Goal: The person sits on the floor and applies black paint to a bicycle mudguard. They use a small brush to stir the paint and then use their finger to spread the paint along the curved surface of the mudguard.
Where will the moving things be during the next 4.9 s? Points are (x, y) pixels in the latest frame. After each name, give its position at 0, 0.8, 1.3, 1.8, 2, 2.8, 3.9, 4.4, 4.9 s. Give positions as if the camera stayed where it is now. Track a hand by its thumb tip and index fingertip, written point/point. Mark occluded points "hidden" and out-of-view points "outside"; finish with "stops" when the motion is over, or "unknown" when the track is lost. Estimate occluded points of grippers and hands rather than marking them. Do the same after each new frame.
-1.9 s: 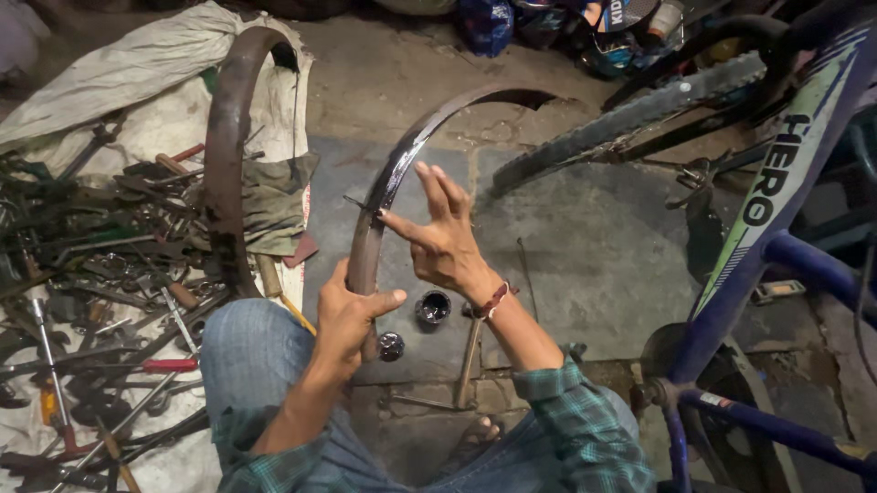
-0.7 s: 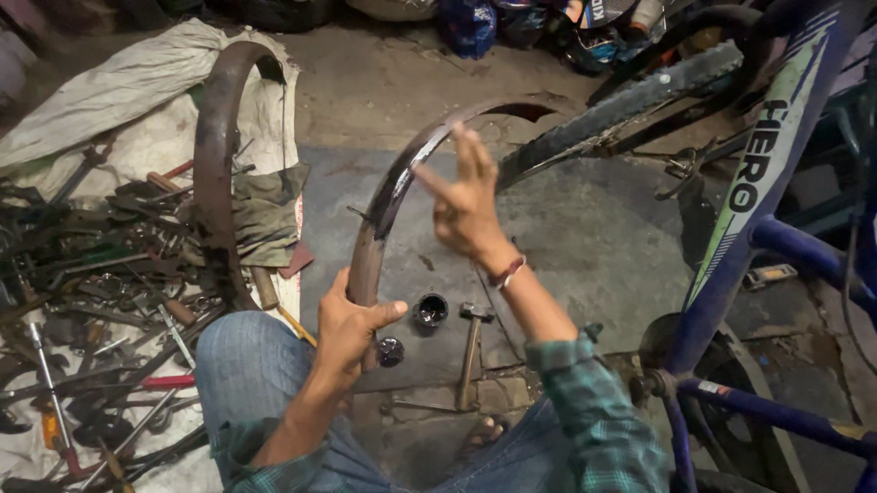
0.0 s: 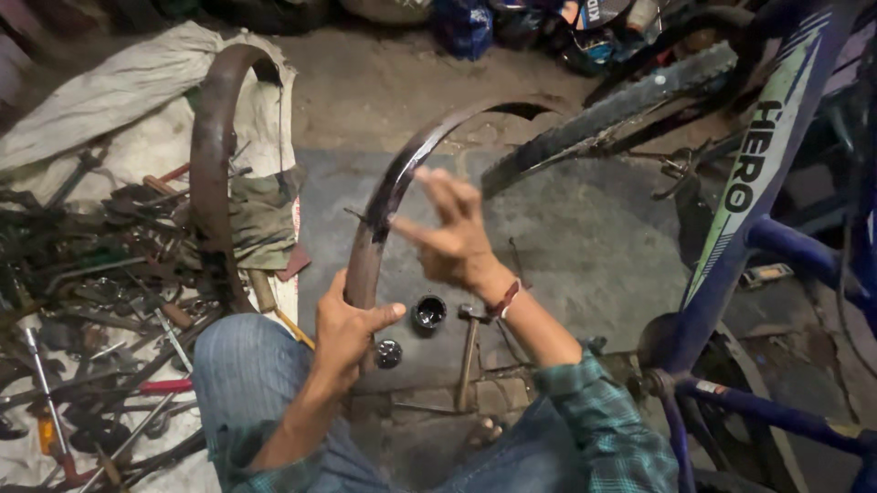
curved mudguard partly painted black: (400, 166) (404, 169) (408, 164) (409, 162) (410, 165) (412, 153) (421, 163) (418, 161) (373, 111)
left hand: (402, 311)/(376, 273) (404, 315)/(378, 277) (403, 315)/(378, 280) (400, 316)/(376, 284) (402, 319)/(377, 284) (403, 313)/(378, 285) (388, 319)/(384, 281) (386, 322)/(378, 283) (362, 261)/(307, 212)
right hand: (430, 224)/(397, 218) (474, 173)/(455, 126) (480, 168)/(464, 121) (467, 178)/(441, 139) (477, 166)/(464, 118) (474, 178)/(459, 130) (467, 184)/(452, 137) (480, 170)/(460, 120) (466, 259)/(478, 230)

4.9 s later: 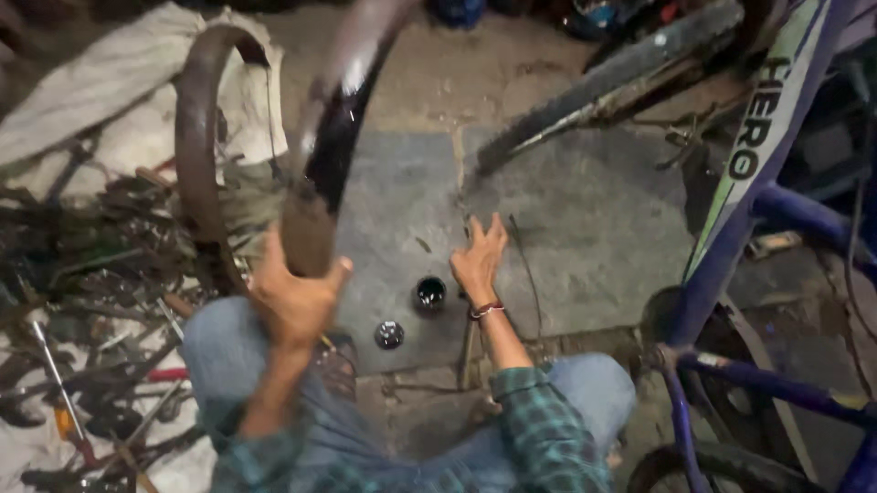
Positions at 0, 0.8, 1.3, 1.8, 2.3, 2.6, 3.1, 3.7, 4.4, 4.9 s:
curved mudguard partly painted black: (340, 103) (262, 166) (352, 193) (352, 190) (360, 182) stops
left hand: (343, 258)/(281, 213) (256, 217)/(228, 187) (311, 239)/(299, 201) (315, 229)/(308, 192) (325, 241)/(305, 194) (323, 244)/(306, 198) stops
right hand: (460, 246)/(471, 217) (448, 328)/(447, 291) (443, 312)/(439, 301) (436, 332)/(439, 312) (447, 295)/(450, 271) (429, 237)/(434, 182) (446, 204)/(446, 158) (451, 203)/(453, 153) (416, 227)/(415, 175) (435, 214)/(441, 167)

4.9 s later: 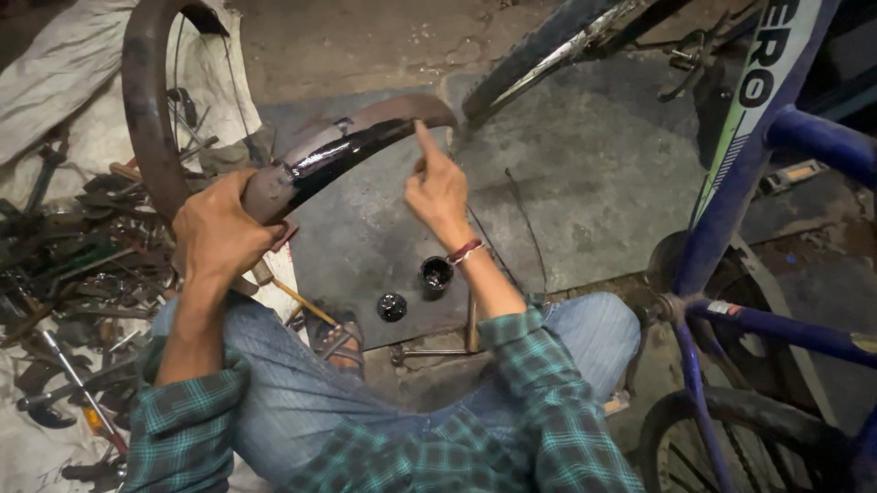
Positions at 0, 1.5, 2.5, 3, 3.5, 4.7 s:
curved mudguard partly painted black: (329, 147) hidden (281, 133) (240, 146) (288, 168) (319, 165)
small open can of black paint: (436, 275) (436, 275) (438, 245) (430, 222) (392, 179) (335, 161)
left hand: (286, 225)/(259, 175) (235, 224)/(201, 188) (246, 154)/(232, 125) (250, 183)/(245, 160) (267, 228)/(243, 199) (279, 221)/(252, 198)
right hand: (414, 174)/(414, 119) (458, 234)/(478, 216) (436, 258)/(477, 235) (430, 272)/(478, 250) (413, 250)/(460, 223) (411, 256)/(431, 238)

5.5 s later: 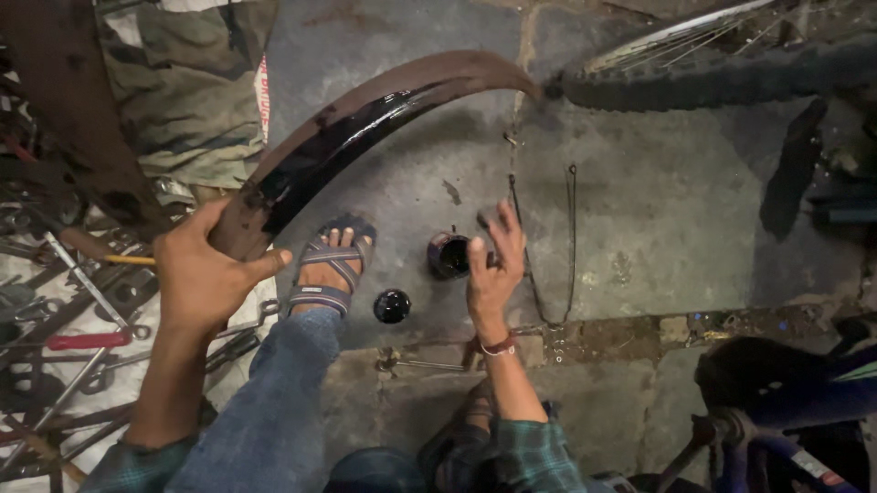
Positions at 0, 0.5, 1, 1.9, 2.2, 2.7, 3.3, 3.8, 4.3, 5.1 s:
curved mudguard partly painted black: (349, 120) (353, 142) (360, 136) (362, 131) (360, 132) (358, 130) (357, 133) (361, 130) (350, 134) (319, 173)
left hand: (283, 255)/(249, 209) (282, 268)/(247, 219) (282, 279)/(256, 230) (284, 282)/(258, 232) (286, 283)/(259, 233) (284, 283)/(254, 232) (282, 282)/(254, 234) (278, 285)/(253, 240) (270, 290)/(242, 241) (247, 306)/(206, 263)
right hand: (471, 240)/(480, 217) (386, 193)/(413, 139) (380, 186)/(419, 125) (408, 171)/(447, 113) (368, 201)/(394, 134) (354, 219)/(374, 155) (353, 215)/(378, 146) (406, 180)/(453, 125) (427, 164)/(469, 111) (434, 202)/(479, 166)

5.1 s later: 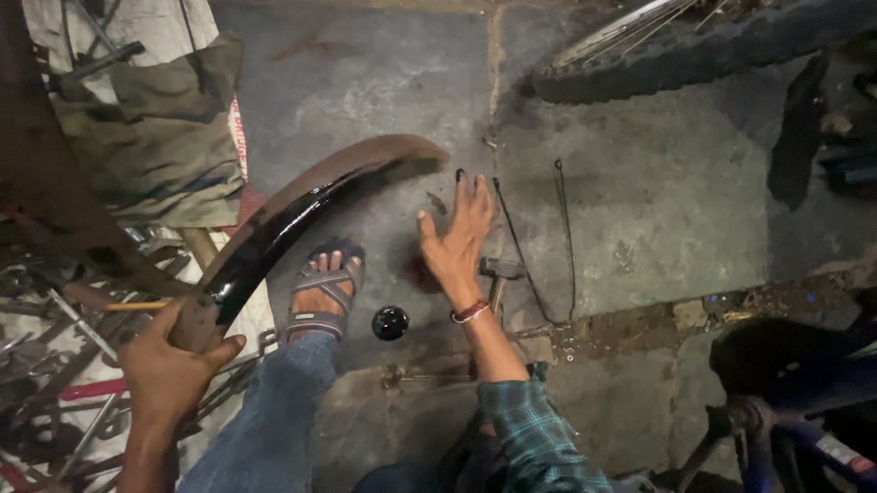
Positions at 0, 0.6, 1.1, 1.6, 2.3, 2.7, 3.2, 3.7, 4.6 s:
curved mudguard partly painted black: (302, 199) (295, 201) (296, 205) (293, 205) (294, 207) (293, 205) (292, 202) (290, 196) (284, 194)
right hand: (420, 214)/(462, 173) (369, 227)/(365, 166) (380, 232)/(358, 179) (374, 243)/(335, 193) (402, 214)/(380, 156) (365, 249)/(324, 199) (366, 249)/(329, 197) (394, 221)/(383, 160) (400, 207)/(416, 150)

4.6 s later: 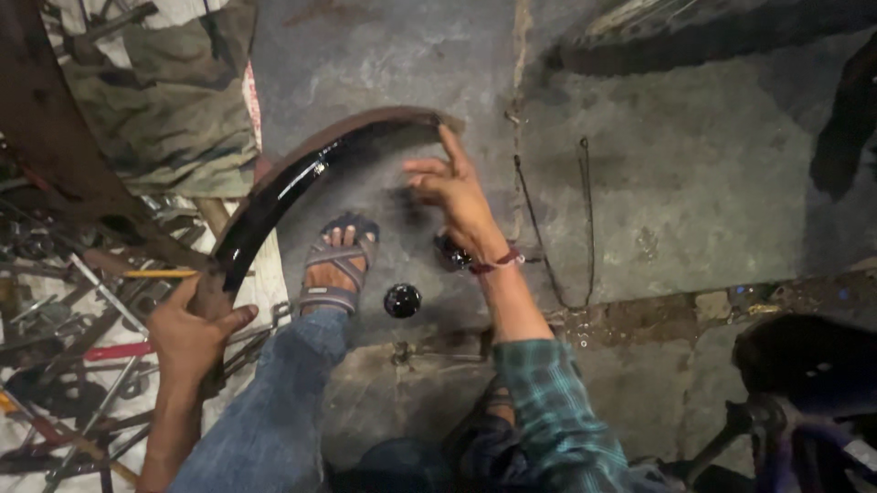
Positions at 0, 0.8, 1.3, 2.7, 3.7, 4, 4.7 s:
curved mudguard partly painted black: (304, 167) (304, 171) (308, 161) (310, 145) (307, 159) (297, 160) (295, 159)
right hand: (421, 184)/(440, 124) (422, 175)/(443, 110) (446, 183)/(467, 118) (451, 269)/(470, 238) (459, 257)/(469, 223) (448, 225)/(467, 190) (400, 148)/(423, 102)

